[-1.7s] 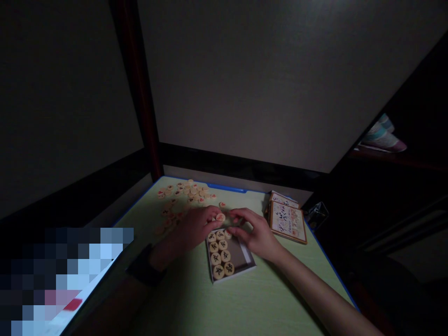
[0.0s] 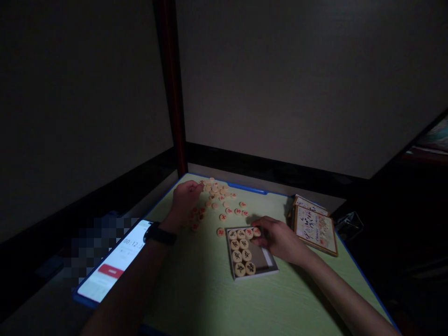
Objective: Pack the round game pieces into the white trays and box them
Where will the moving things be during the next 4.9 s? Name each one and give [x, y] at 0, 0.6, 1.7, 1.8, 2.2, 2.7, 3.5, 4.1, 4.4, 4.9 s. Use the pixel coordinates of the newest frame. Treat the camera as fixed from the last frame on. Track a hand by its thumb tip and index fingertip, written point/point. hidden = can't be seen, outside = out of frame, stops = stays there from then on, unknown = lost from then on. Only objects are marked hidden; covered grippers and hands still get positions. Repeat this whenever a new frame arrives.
round wooden piece with red character: [244, 213] [244, 213] [246, 212] [246, 212] [248, 211] [257, 222] [252, 242] [252, 245] [252, 245] hidden
round wooden piece with red character: hidden hidden hidden hidden hidden [203, 207] [204, 206] [238, 222] [254, 234] [253, 243]
left hand: [202, 186]/[198, 195] [198, 193]/[197, 199] [205, 211]/[203, 212] [205, 211]/[203, 212] [206, 213]/[203, 212] [205, 209]/[202, 211] [206, 209]/[204, 211] [237, 225]/[240, 221] [254, 240]/[255, 234] [216, 194]/[214, 193]
right hand: [256, 239]/[249, 228] [253, 240]/[248, 231] [249, 217]/[246, 217] [251, 217]/[246, 216] [253, 216]/[248, 216] [258, 224]/[255, 226] [255, 248]/[253, 249] [256, 233]/[254, 235] [254, 235]/[259, 235] [255, 244]/[261, 247]

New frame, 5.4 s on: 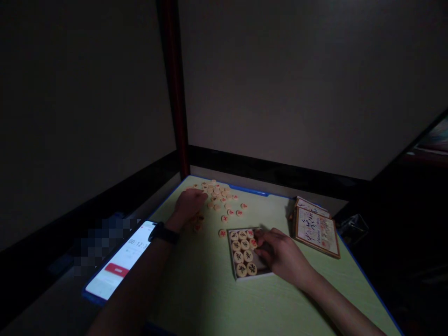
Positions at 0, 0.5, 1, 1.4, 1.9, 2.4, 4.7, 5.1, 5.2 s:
round wooden piece with red character: hidden hidden hidden hidden hidden [218, 206] [232, 204] stops
right hand: [263, 251]/[258, 249] [262, 251]/[258, 252] [256, 230]/[252, 235] [220, 210]/[216, 211] [221, 208]/[217, 212] [226, 208]/[218, 213] [239, 208]/[228, 206] stops

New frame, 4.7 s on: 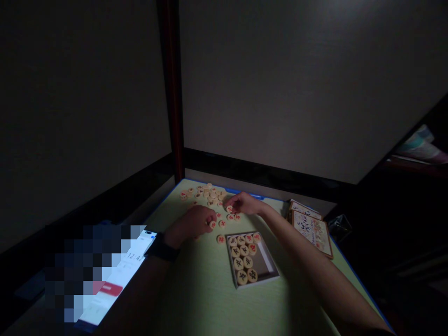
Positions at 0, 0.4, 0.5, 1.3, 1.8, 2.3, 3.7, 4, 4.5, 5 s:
round wooden piece with red character: [230, 208] [230, 209] [230, 210] [231, 211] [231, 211] [229, 208] [258, 241] hidden hidden hidden
round wooden piece with red character: [212, 224] [213, 223] [218, 224] [218, 224] [218, 224] [221, 223] [231, 218] [250, 234] [262, 249] [261, 248]
left hand: [208, 228]/[215, 225] [209, 229]/[213, 223] [208, 227]/[212, 220] [219, 227]/[223, 220] [212, 221]/[218, 217] [221, 225]/[222, 225] [231, 222]/[231, 221] [250, 240]/[249, 239] [234, 217]/[236, 221] [215, 203]/[214, 209]
right hand: [236, 212]/[224, 210] [235, 211]/[225, 211] [234, 211]/[225, 212] [259, 252]/[252, 250] [255, 235]/[251, 236] [231, 211]/[229, 214] [264, 247]/[261, 246] [256, 245]/[248, 238] [264, 251]/[258, 248] [264, 252]/[254, 242]

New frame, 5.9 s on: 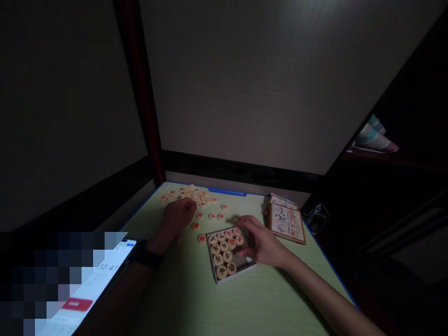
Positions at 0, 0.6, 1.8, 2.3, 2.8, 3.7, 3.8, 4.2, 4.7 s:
round wooden piece with red character: [199, 216] [199, 216] [199, 215] [201, 217] [201, 219] [198, 210] [199, 210] [198, 208] [189, 202]
left hand: [195, 203]/[195, 210] [183, 194]/[186, 200] [200, 215]/[201, 217] [202, 220]/[201, 219] [202, 219]/[200, 221] [198, 212]/[199, 210] [199, 213]/[199, 210] [198, 211]/[198, 209] [190, 202]/[193, 201]
right hand: [238, 255]/[233, 227] [239, 257]/[232, 232] [240, 256]/[234, 235] [239, 256]/[234, 233] [238, 254]/[234, 237] stops

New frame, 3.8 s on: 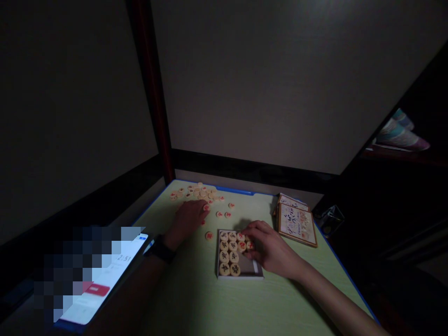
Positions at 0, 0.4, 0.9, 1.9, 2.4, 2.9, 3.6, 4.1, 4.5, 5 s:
round wooden piece with red character: [206, 207] [205, 205] [197, 200] [181, 190] [179, 188] [182, 191] [213, 206] [215, 209] [218, 212] [238, 242]
round wooden piece with red character: hidden hidden hidden hidden hidden [186, 213] [248, 257] [245, 262] [243, 258] [243, 258]
left hand: [206, 211]/[207, 207] [206, 209]/[205, 207] [198, 200]/[201, 199] [180, 184]/[182, 189] [174, 186]/[178, 186] [182, 190]/[184, 189] [217, 212]/[213, 207] [218, 215]/[217, 209] [220, 217]/[221, 211] [240, 251]/[246, 244]
right hand: [248, 255]/[241, 236] [250, 253]/[243, 239] [248, 248]/[243, 238] [194, 219]/[195, 220] [178, 219]/[181, 216] [187, 216]/[187, 214] [247, 268]/[245, 261] [247, 268]/[246, 264] [253, 261]/[251, 262] [249, 251]/[235, 241]

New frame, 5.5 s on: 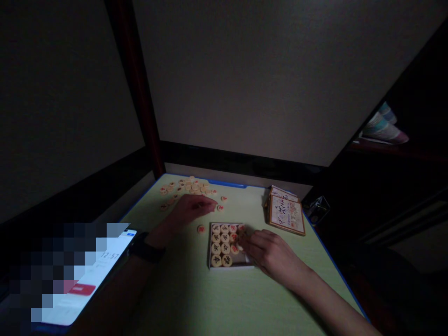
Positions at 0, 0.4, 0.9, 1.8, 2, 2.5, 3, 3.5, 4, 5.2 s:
left hand: [215, 207]/[217, 208] [200, 197]/[201, 198] [189, 191]/[191, 191] [176, 230]/[175, 227] [179, 230]/[182, 225] [186, 227]/[189, 225] [188, 229]/[187, 234] [191, 232]/[189, 231] [192, 230]/[189, 231] [195, 235]/[192, 239]
right hand: [243, 249]/[236, 244] [242, 252]/[235, 249] [253, 228]/[254, 233] [254, 220]/[259, 237] stops

